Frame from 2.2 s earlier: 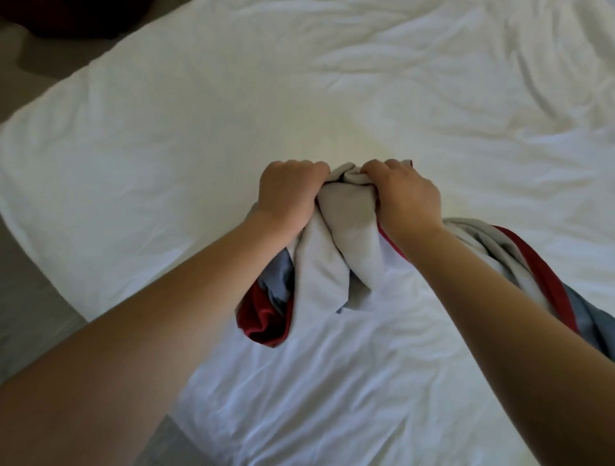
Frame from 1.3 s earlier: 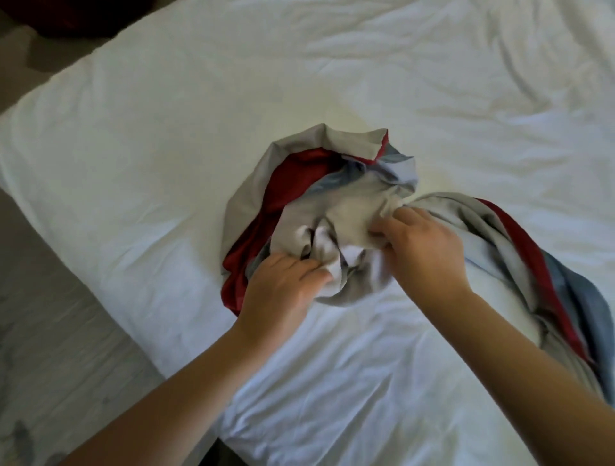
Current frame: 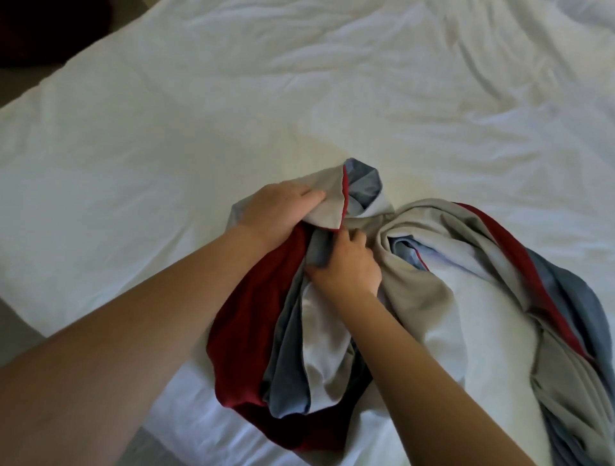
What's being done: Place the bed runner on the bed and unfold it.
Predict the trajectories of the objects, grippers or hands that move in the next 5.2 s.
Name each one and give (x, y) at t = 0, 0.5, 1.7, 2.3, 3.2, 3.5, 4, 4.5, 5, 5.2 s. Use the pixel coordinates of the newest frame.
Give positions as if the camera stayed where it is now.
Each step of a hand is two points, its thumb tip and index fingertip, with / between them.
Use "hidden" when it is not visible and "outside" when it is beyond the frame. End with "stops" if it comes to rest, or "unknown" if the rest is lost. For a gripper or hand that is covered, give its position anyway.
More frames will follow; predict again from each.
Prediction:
blue-gray and red bed runner: (423, 221) (388, 254) (310, 346) (203, 293) (130, 253) (151, 264) (222, 289) (328, 348) (394, 293) (414, 307)
left hand: (305, 207)/(317, 190) (207, 187)/(212, 178) (145, 248)/(127, 218) (29, 179)/outside outside outside (80, 265)/(101, 254) (260, 312)/(258, 301) (332, 348)/(341, 337) (313, 381)/(325, 379)
right hand: (311, 263)/(337, 237) (318, 221)/(298, 187) (242, 216)/(225, 183) (174, 160)/(163, 143) (77, 75)/(72, 70) (104, 98)/(128, 93) (201, 172)/(204, 171) (315, 272)/(313, 265) (417, 339)/(398, 332) (427, 414)/(414, 405)

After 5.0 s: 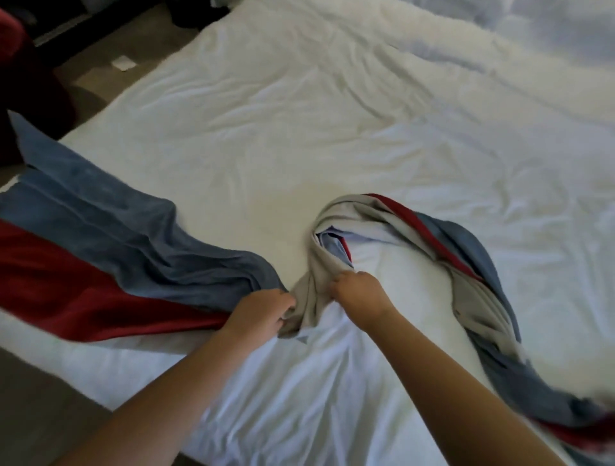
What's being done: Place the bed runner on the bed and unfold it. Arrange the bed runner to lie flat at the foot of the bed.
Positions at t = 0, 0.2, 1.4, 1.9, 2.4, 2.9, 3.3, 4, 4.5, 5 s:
blue-gray and red bed runner: (322, 259) (335, 264) (418, 246) (457, 265) (474, 279) (514, 297) (547, 312) (548, 346) (573, 365) (596, 375)
left hand: (284, 311)/(291, 303) (272, 338)/(282, 334) (405, 344)/(402, 344) (537, 386)/(534, 382) outside/(553, 437) (588, 373)/(582, 370) outside outside outside outside
right hand: (346, 289)/(334, 290) (364, 342)/(354, 339) (515, 358)/(511, 358) (579, 439)/(584, 430) outside/(594, 449) outside outside outside outside outside

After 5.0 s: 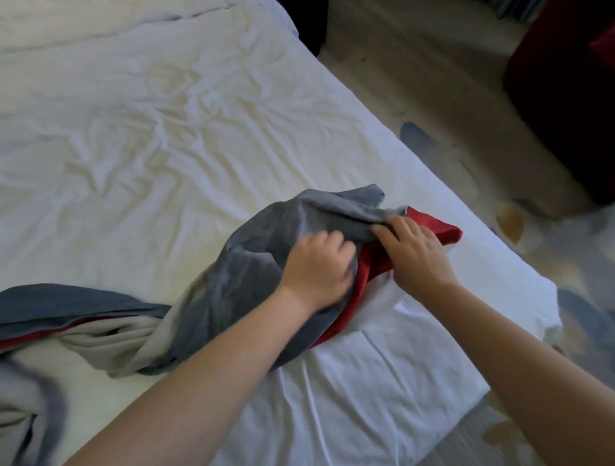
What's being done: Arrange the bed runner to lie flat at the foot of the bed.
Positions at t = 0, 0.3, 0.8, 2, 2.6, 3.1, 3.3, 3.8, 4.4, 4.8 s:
blue-gray and red bed runner: (125, 336) (150, 337) (201, 339) (367, 298) (382, 276) (382, 276) (353, 284) outside outside outside
left hand: (347, 265)/(338, 259) (357, 313)/(369, 308) (389, 397)/(399, 391) (393, 220)/(412, 211) (409, 165)/(412, 162) (425, 165)/(425, 163) (385, 181)/(380, 174) (115, 275)/(99, 251) outside (24, 321)/(33, 296)
right hand: (396, 262)/(377, 230) (386, 283)/(364, 273) (444, 375)/(434, 375) (522, 284)/(512, 269) (505, 229)/(496, 228) (519, 242)/(508, 231) (484, 208)/(469, 189) (190, 254)/(189, 229) (89, 318)/(88, 305) (116, 313)/(112, 295)

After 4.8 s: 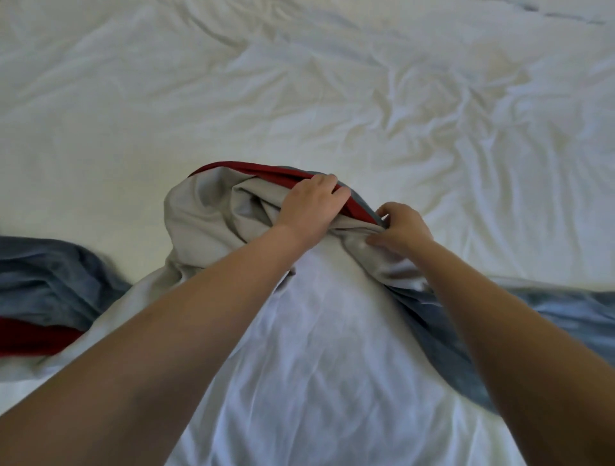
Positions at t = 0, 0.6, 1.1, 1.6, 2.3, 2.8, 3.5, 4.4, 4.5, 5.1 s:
blue-gray and red bed runner: (259, 197) (274, 194) (297, 193) (315, 202) (329, 239) (382, 266) (420, 256) (419, 270) (415, 270) (456, 245)
left hand: (327, 203)/(341, 189) (333, 208)/(346, 204) (346, 253)/(354, 248) (378, 291)/(391, 286) (464, 429)/(457, 393) (502, 376)/(514, 360) (518, 319)/(522, 322) (508, 292)/(515, 268) (508, 298)/(516, 279) outside
right hand: (366, 241)/(373, 226) (399, 213)/(401, 221) (428, 230)/(417, 234) (484, 300)/(479, 295) (547, 372)/(536, 365) outside/(601, 384) outside outside outside outside

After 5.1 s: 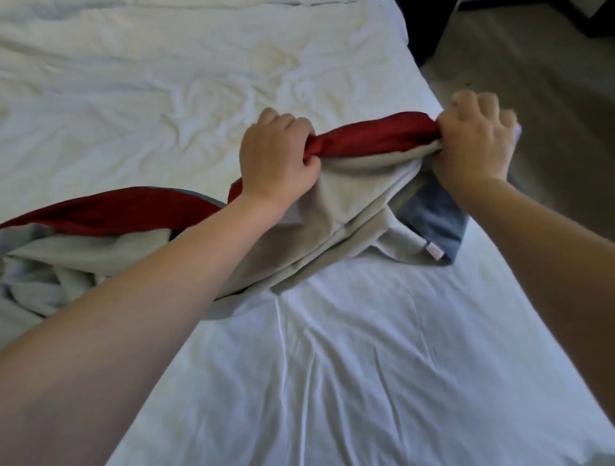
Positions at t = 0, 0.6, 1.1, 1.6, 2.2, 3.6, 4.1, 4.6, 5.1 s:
blue-gray and red bed runner: (144, 245) (201, 259) (234, 269) (240, 264) (255, 267) (263, 266) (235, 249) (201, 235) (158, 229)
left hand: (306, 153)/(304, 144) (348, 308)/(354, 299) (401, 297)/(401, 290) (372, 241)/(382, 222) (430, 343)/(429, 305) (409, 242)/(417, 199) (318, 245)/(319, 232) (290, 200)/(295, 199) (227, 239)/(241, 219)
right hand: (451, 147)/(449, 130) (499, 283)/(486, 280) (477, 312)/(466, 311) (523, 252)/(511, 248) (533, 301)/(505, 284) (537, 228)/(577, 203) (378, 233)/(351, 210) (357, 201)/(351, 197) (264, 237)/(273, 225)

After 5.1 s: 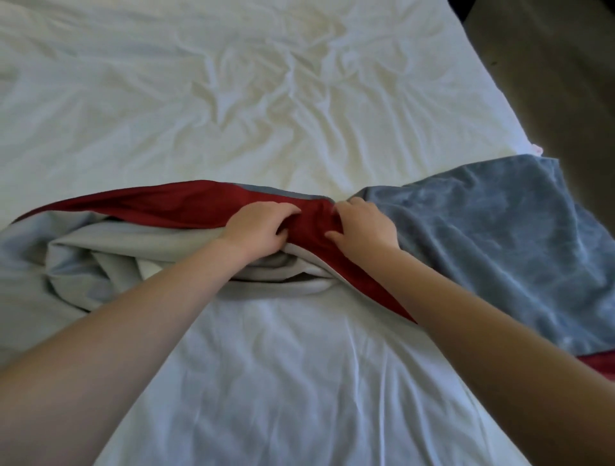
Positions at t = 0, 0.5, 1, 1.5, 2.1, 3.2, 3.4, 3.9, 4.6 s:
blue-gray and red bed runner: (211, 216) (187, 229) (191, 246) (199, 355) (228, 377) (146, 293) (122, 291) (119, 292) (128, 284)
left hand: (286, 228)/(299, 206) (260, 276)/(265, 266) (226, 309)/(256, 294) outside (232, 332)/(236, 325) (126, 287)/(117, 289) (82, 292)/(86, 280) (80, 274)/(107, 274) (98, 263)/(91, 239)
right hand: (328, 228)/(336, 214) (318, 252)/(313, 250) (342, 319)/(317, 289) (350, 408)/(330, 403) (330, 311)/(319, 303) (234, 208)/(218, 192) (195, 262)/(175, 254) (201, 228)/(198, 223) (165, 195)/(165, 195)

